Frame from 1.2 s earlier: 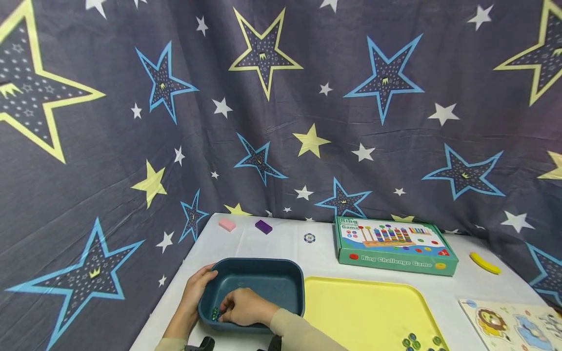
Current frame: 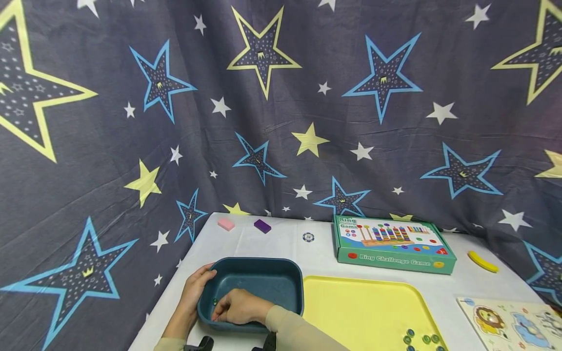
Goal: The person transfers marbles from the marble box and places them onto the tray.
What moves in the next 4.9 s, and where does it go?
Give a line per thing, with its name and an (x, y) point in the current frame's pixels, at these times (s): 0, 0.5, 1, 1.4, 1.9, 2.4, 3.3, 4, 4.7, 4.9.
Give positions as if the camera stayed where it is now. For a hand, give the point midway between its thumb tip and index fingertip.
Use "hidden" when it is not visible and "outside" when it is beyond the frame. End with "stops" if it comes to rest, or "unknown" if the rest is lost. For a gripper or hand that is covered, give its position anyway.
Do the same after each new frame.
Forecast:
blue glass marble: hidden hidden hidden hidden (315, 268) (324, 280) (319, 287) (338, 295) stops
right hand: (222, 325) (224, 321) (245, 305) (287, 282) (320, 272) (330, 283) (324, 294) (324, 273) (253, 296) (238, 304)

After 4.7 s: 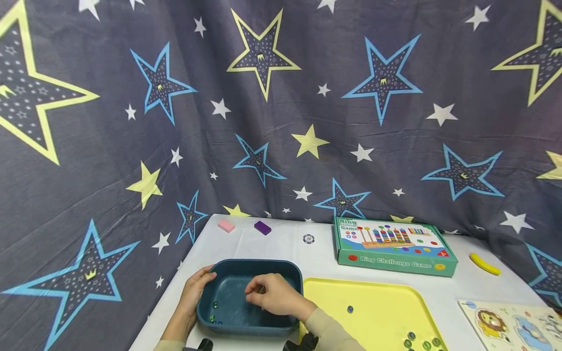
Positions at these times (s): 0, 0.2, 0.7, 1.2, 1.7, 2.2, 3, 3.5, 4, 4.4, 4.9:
blue glass marble: (220, 323) (220, 323) (219, 322) (218, 322) (218, 322) (220, 320) (257, 302) (307, 279) (322, 284) (322, 290) (322, 292)
right hand: (253, 298) (239, 306) (228, 318) (225, 326) (226, 327) (229, 325) (265, 301) (314, 278) (329, 283) (330, 290) (330, 292)

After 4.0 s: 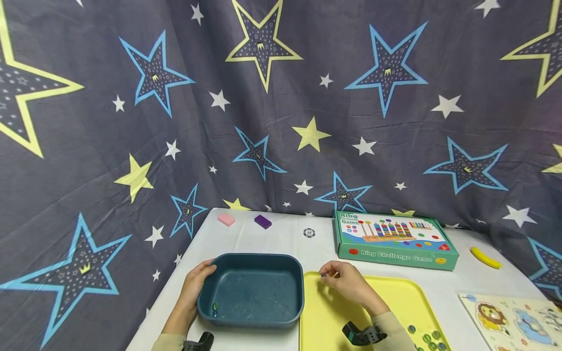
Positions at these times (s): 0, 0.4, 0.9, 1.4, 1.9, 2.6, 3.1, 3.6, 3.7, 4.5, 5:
blue glass marble: (323, 279) (323, 285) (323, 287) (321, 285) (351, 307) (404, 344) stops
green glass marble: hidden hidden hidden hidden hidden hidden (215, 314) (215, 314) (215, 314) (214, 314) (230, 294)
right hand: (330, 278) (331, 285) (331, 287) (329, 283) (299, 280) (248, 297) (229, 309) (225, 316) (224, 317) (225, 319) (239, 299)

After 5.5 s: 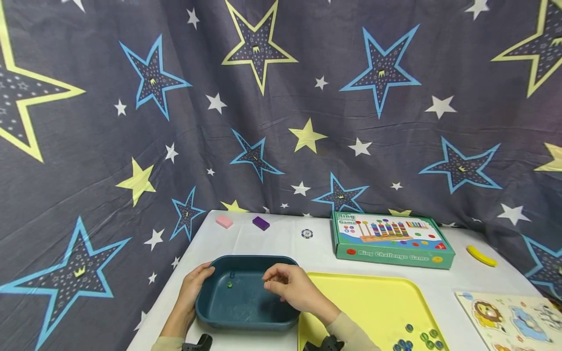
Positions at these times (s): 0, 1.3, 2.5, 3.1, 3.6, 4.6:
green glass marble: (265, 284) (313, 290) hidden (370, 320) (370, 320) hidden
right hand: (272, 284) (320, 292) (292, 279) (246, 314) (234, 319) (226, 314)

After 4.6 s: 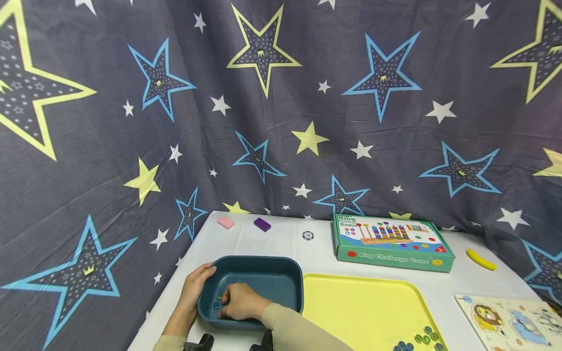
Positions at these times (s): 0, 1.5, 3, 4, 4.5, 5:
blue glass marble: (215, 306) (242, 284) (320, 293) (368, 325) (394, 342) (394, 342)
right hand: (227, 313) (250, 286) (326, 293) (291, 283) (254, 301) (246, 313)

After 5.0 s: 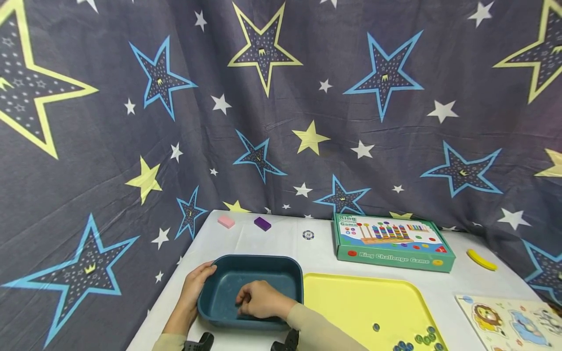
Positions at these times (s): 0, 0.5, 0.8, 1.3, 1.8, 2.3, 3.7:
green glass marble: (239, 311) (230, 313) (225, 314) (216, 316) (223, 311) (261, 281) (329, 296)
right hand: (246, 312) (232, 317) (226, 319) (223, 322) (230, 312) (269, 275) (335, 298)

